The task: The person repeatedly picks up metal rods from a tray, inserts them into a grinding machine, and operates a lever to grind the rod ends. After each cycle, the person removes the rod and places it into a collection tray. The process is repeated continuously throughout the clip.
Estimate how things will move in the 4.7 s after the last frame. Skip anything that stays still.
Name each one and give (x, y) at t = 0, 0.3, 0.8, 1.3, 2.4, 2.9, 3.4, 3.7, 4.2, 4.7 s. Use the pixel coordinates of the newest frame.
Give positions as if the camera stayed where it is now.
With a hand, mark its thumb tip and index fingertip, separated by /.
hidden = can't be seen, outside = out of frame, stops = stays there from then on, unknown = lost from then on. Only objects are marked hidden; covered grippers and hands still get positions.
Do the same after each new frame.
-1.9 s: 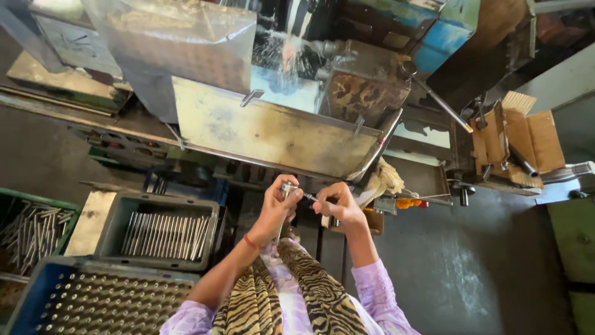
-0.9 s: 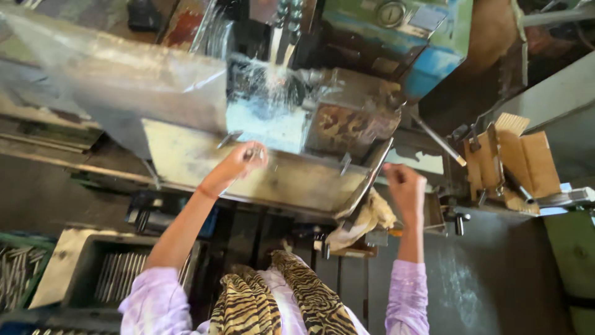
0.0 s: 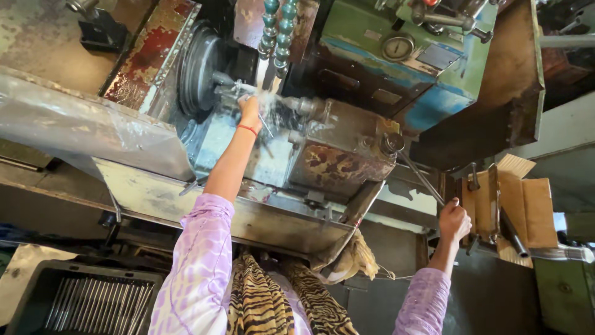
steel rod: (265, 126) (266, 127) (265, 120) (273, 97) (260, 95) stops
steel rod: (263, 96) (263, 96) (263, 102) (268, 96) (250, 96) (265, 104) (249, 228) (226, 266) (221, 287) (211, 260)
metal ring clamp with T-screw: hidden hidden (250, 96) (254, 83) (240, 87) (236, 88) stops
metal ring clamp with T-screw: (239, 88) (239, 88) (243, 90) (248, 84) (230, 90) (239, 73) (225, 224) (212, 261) (188, 286) (178, 258)
long metal lever: (424, 181) (423, 181) (421, 179) (423, 179) (420, 184) (429, 203) stops
small metal snap gauge: (328, 214) (328, 214) (328, 214) (328, 214) (328, 214) (328, 214) (278, 242) (240, 277) (242, 306) (329, 237)
left hand: (258, 90)/(256, 89) (258, 89)/(257, 84) (259, 79)/(258, 80) (278, 86)/(260, 78) (257, 79)/(237, 75) (247, 68)/(251, 75) (222, 212)/(229, 195) (214, 252)/(220, 244) (191, 267)/(193, 264) (179, 243)/(190, 236)
right hand: (457, 193)/(453, 209) (458, 194)/(454, 210) (456, 198)/(450, 212) (461, 196)/(454, 210) (451, 203)/(447, 215) (359, 231)/(365, 216) (278, 230)/(277, 228) (238, 256)/(243, 269) (244, 285)/(248, 287) (323, 229)/(324, 229)

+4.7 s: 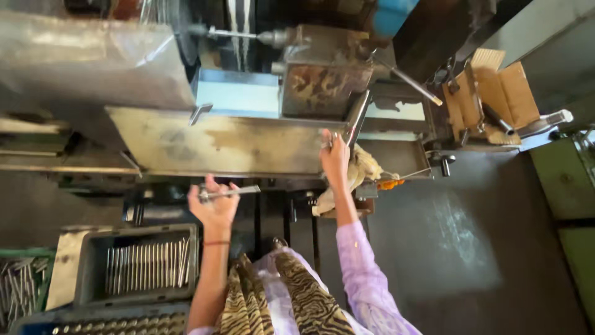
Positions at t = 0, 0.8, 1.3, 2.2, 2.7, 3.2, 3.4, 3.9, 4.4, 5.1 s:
steel rod: (234, 192) (221, 233) (217, 231) (216, 234) (216, 234) (215, 236) (221, 230) (225, 225) (233, 212) (223, 217)
metal ring clamp with T-screw: (205, 195) (202, 222) (198, 221) (195, 221) (195, 221) (195, 223) (203, 217) (205, 210) (212, 197) (202, 199)
small metal snap gauge: (330, 141) (317, 121) stops
left hand: (202, 182)/(209, 175) (214, 213)/(214, 217) (206, 209)/(210, 216) (202, 211)/(208, 219) (202, 210)/(209, 219) (203, 214)/(209, 220) (210, 209)/(215, 215) (213, 202)/(219, 208) (221, 186)/(226, 194) (211, 188)/(217, 196)
right hand: (324, 139)/(325, 141) (314, 197)/(311, 195) (299, 197)/(306, 197) (322, 191)/(322, 192) (329, 194)/(324, 196) (321, 196)/(314, 193) (318, 194)/(311, 191) (339, 197)/(329, 202) (378, 204)/(366, 202) (328, 190)/(326, 191)

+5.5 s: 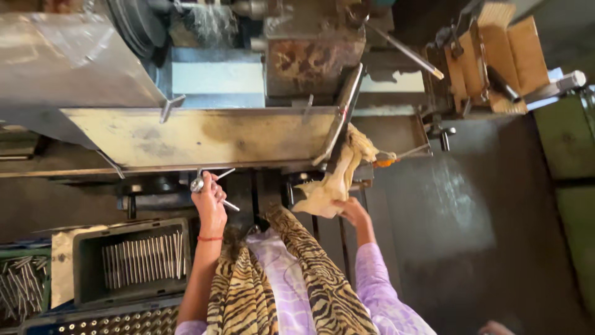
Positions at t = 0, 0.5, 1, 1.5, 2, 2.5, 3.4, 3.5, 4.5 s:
steel rod: (221, 200) (250, 194) (223, 211) (224, 193) (243, 202) (242, 201) (294, 211) (296, 213) (318, 189)
metal ring clamp with T-screw: (198, 184) (236, 172) (211, 190) (223, 190) (242, 200) (242, 199) (280, 189) (286, 188) (316, 187)
yellowish rag: (338, 181) (366, 162) (352, 159) (350, 149) (355, 149) stops
left hand: (206, 174)/(213, 181) (246, 166)/(250, 175) (222, 182)/(228, 190) (235, 184)/(239, 190) (251, 197)/(246, 200) (255, 201)/(244, 198) (294, 180)/(287, 195) (296, 180)/(288, 197) (328, 178)/(319, 190)
right hand: (331, 196)/(332, 194) (387, 144)/(386, 145) (345, 131)/(355, 125) (343, 117)/(363, 112) (285, 191)/(288, 176) (279, 210)/(275, 202) (310, 187)/(308, 185) (312, 188)/(311, 185) (343, 180)/(336, 188)

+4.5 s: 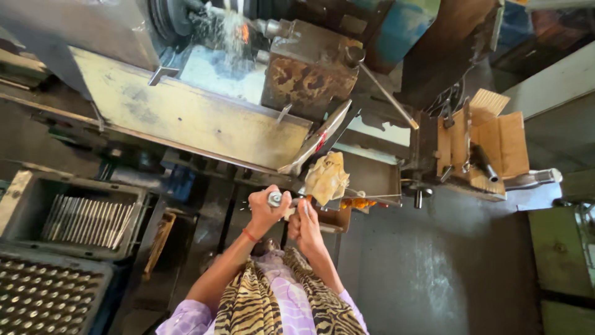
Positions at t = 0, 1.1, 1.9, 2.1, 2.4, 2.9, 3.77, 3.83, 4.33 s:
steel rod: (231, 16) (231, 16) (231, 16) (231, 16) (231, 16) (227, 33) (219, 23) (219, 22) (224, 13)
steel rod: (275, 199) (209, 224) (218, 146) (236, 85) (237, 54) (231, 43) (231, 20) stops
metal ring clamp with T-screw: (208, 9) (208, 9) (208, 9) (208, 9) (208, 9) (212, 19) (200, 17) (200, 17) (200, 5)
metal ring clamp with T-screw: (275, 198) (181, 211) (208, 135) (227, 59) (225, 39) (222, 35) (215, 24) (216, 24) hidden
left hand: (287, 192)/(276, 202) (193, 194)/(195, 209) (225, 123)/(224, 125) (236, 53)/(234, 56) (237, 21)/(228, 19) (229, 15)/(222, 17) (219, 8)/(207, 10) (219, 7)/(206, 9) outside/(208, 5)
right hand: (304, 201)/(296, 207) (346, 194)/(338, 195) (352, 195)/(341, 197) (401, 206)/(392, 207) (423, 121)/(426, 131) (415, 120)/(414, 137) (416, 123)/(416, 139) (415, 123)/(414, 140) (396, 190)/(394, 194)

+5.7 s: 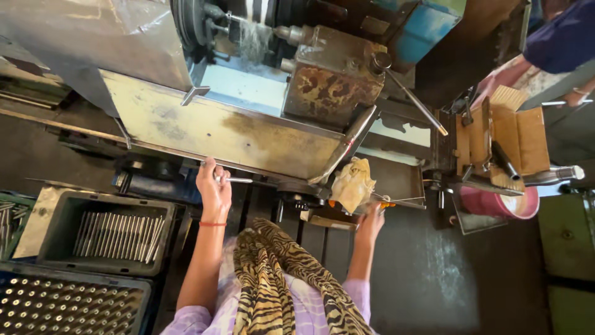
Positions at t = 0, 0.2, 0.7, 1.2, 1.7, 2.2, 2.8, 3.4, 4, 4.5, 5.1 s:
steel rod: (234, 180) (259, 176) (247, 182) (204, 174) (192, 186) (228, 188) (219, 205) (189, 215) (194, 226) (257, 220) (260, 218)
metal ring clamp with T-screw: (212, 174) (238, 170) (220, 182) (171, 183) (191, 184) (209, 172) (205, 188) (169, 198) (182, 213) (241, 210) (242, 207)
small metal snap gauge: hidden (308, 203) (265, 195) (263, 191) (291, 119) (287, 162) (299, 174) (319, 125) (307, 124) stops
left hand: (217, 160)/(214, 157) (240, 156)/(235, 149) (223, 160)/(221, 164) (169, 164)/(179, 169) (215, 176)/(205, 181) (215, 154)/(220, 162) (215, 174)/(219, 181) (183, 185)/(181, 198) (199, 201)/(193, 213) (247, 201)/(247, 209) (248, 197)/(246, 208)
right hand: (377, 199)/(371, 196) (321, 200)/(316, 198) (271, 190)/(273, 192) (277, 180)/(279, 183) (283, 127)/(292, 120) (320, 137)/(310, 140) (304, 176)/(302, 165) (313, 119)/(324, 125) (314, 209)/(316, 217) (365, 206)/(360, 206) (355, 196)/(351, 203)

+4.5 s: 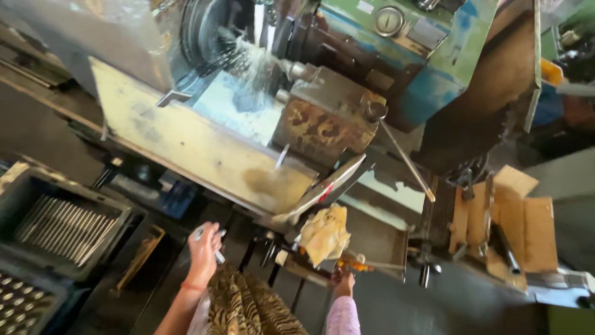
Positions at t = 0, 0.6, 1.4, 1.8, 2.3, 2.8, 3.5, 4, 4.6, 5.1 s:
steel rod: (213, 249) (218, 247) (136, 219) (49, 229) (5, 216) (79, 257) (82, 245) hidden hidden hidden
steel rod: hidden hidden hidden hidden hidden hidden (75, 304) (101, 240) (149, 232) (155, 213)
metal ring clamp with T-screw: (200, 234) (201, 232) (156, 215) (91, 224) (29, 212) (124, 198) (147, 240) (113, 227) (164, 230) (168, 209)
left hand: (212, 225)/(210, 235) (216, 222)/(210, 233) (172, 209)/(164, 222) (103, 211)/(88, 229) (53, 198)/(59, 207) (109, 250)/(113, 244) (82, 307)/(82, 314) (100, 245)/(104, 221) (154, 245)/(150, 225) (169, 215)/(169, 205)
right hand: (346, 264)/(341, 263) (337, 250)/(332, 257) (189, 218)/(185, 228) (132, 214)/(128, 224) (47, 204)/(51, 199) (141, 204)/(149, 201) (163, 248)/(170, 241) (140, 234)/(141, 228) (190, 237)/(182, 239) (199, 221)/(204, 221)

